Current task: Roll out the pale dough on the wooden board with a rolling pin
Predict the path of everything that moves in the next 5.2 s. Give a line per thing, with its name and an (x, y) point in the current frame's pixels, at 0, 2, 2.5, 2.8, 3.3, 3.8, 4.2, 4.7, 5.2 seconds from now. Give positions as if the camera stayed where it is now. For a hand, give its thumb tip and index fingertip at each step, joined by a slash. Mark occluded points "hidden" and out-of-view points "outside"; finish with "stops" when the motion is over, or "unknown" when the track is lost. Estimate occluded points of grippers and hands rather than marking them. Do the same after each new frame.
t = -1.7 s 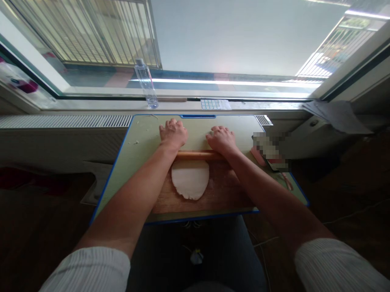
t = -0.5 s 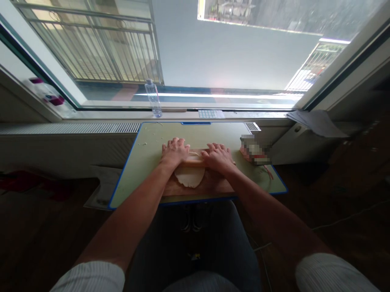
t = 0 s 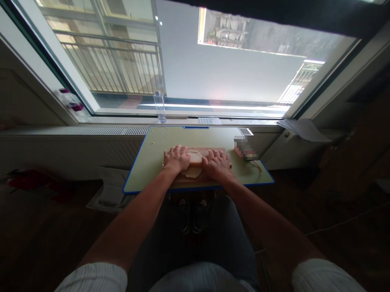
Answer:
wooden rolling pin: (196, 164) (198, 159) (197, 161) (196, 164) (197, 169) (196, 171) (194, 176) (192, 178) (193, 175)
left hand: (189, 153)/(187, 148) (199, 148)/(200, 140) (200, 144)/(194, 140) (198, 146)/(192, 141) (195, 152)/(192, 145) (190, 156)/(190, 148) (184, 160)/(187, 152) (179, 165)/(181, 155) (182, 163)/(182, 151)

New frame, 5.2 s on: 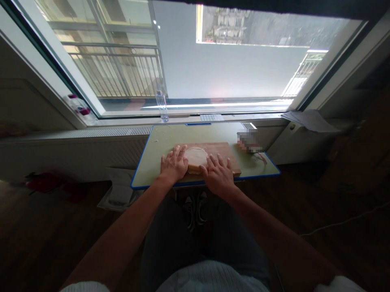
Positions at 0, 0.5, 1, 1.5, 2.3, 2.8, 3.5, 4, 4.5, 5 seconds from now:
wooden rolling pin: (197, 170) (199, 160) (198, 157) (198, 156) (199, 161) (197, 157) (197, 153) (197, 151) (197, 150) (197, 154)
left hand: (185, 158)/(186, 146) (192, 148)/(189, 140) (191, 140)/(188, 140) (189, 138)/(187, 139) (189, 149)/(186, 146) (188, 141)/(186, 143) (186, 135)/(184, 139) (185, 132)/(184, 135) (187, 130)/(185, 130) (189, 138)/(186, 138)
right hand: (201, 166)/(206, 157) (206, 149)/(210, 144) (205, 140)/(209, 140) (204, 138)/(209, 141) (205, 150)/(207, 149) (204, 144)/(204, 143) (202, 138)/(205, 138) (202, 134)/(206, 135) (201, 132)/(206, 134) (202, 138)/(209, 137)

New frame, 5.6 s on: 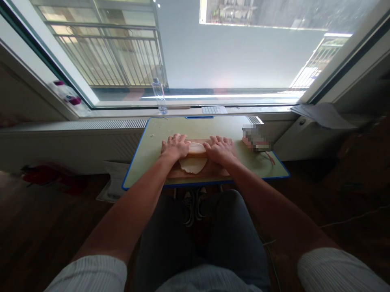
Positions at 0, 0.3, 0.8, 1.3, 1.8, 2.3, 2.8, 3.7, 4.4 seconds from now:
wooden rolling pin: (197, 155) (199, 160) (200, 168) (198, 166) (197, 162) (197, 158) (197, 159) (198, 165) (197, 168)
left hand: (189, 141)/(186, 137) (188, 149)/(186, 142) (187, 162)/(184, 151) (188, 150)/(185, 139) (189, 144)/(184, 140) (189, 137)/(184, 136) (190, 139)/(185, 138) (189, 147)/(185, 141) (187, 152)/(185, 145)
right hand: (205, 143)/(211, 137) (207, 151)/(212, 143) (208, 165)/(215, 154) (201, 150)/(206, 146) (199, 144)/(207, 143) (200, 138)/(207, 137) (199, 141)/(209, 139) (201, 150)/(209, 142) (202, 155)/(209, 146)

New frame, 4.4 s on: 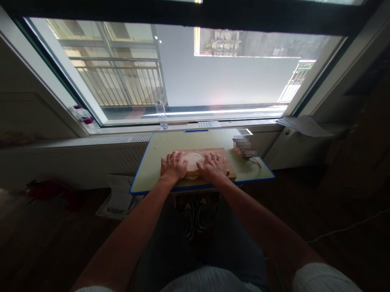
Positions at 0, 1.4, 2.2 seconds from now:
wooden rolling pin: (196, 174) (196, 163) (197, 161)
left hand: (186, 159)/(184, 154) (185, 143)/(183, 144) (183, 138)/(182, 139)
right hand: (199, 162)/(205, 154) (199, 146)/(204, 144) (200, 140)/(205, 140)

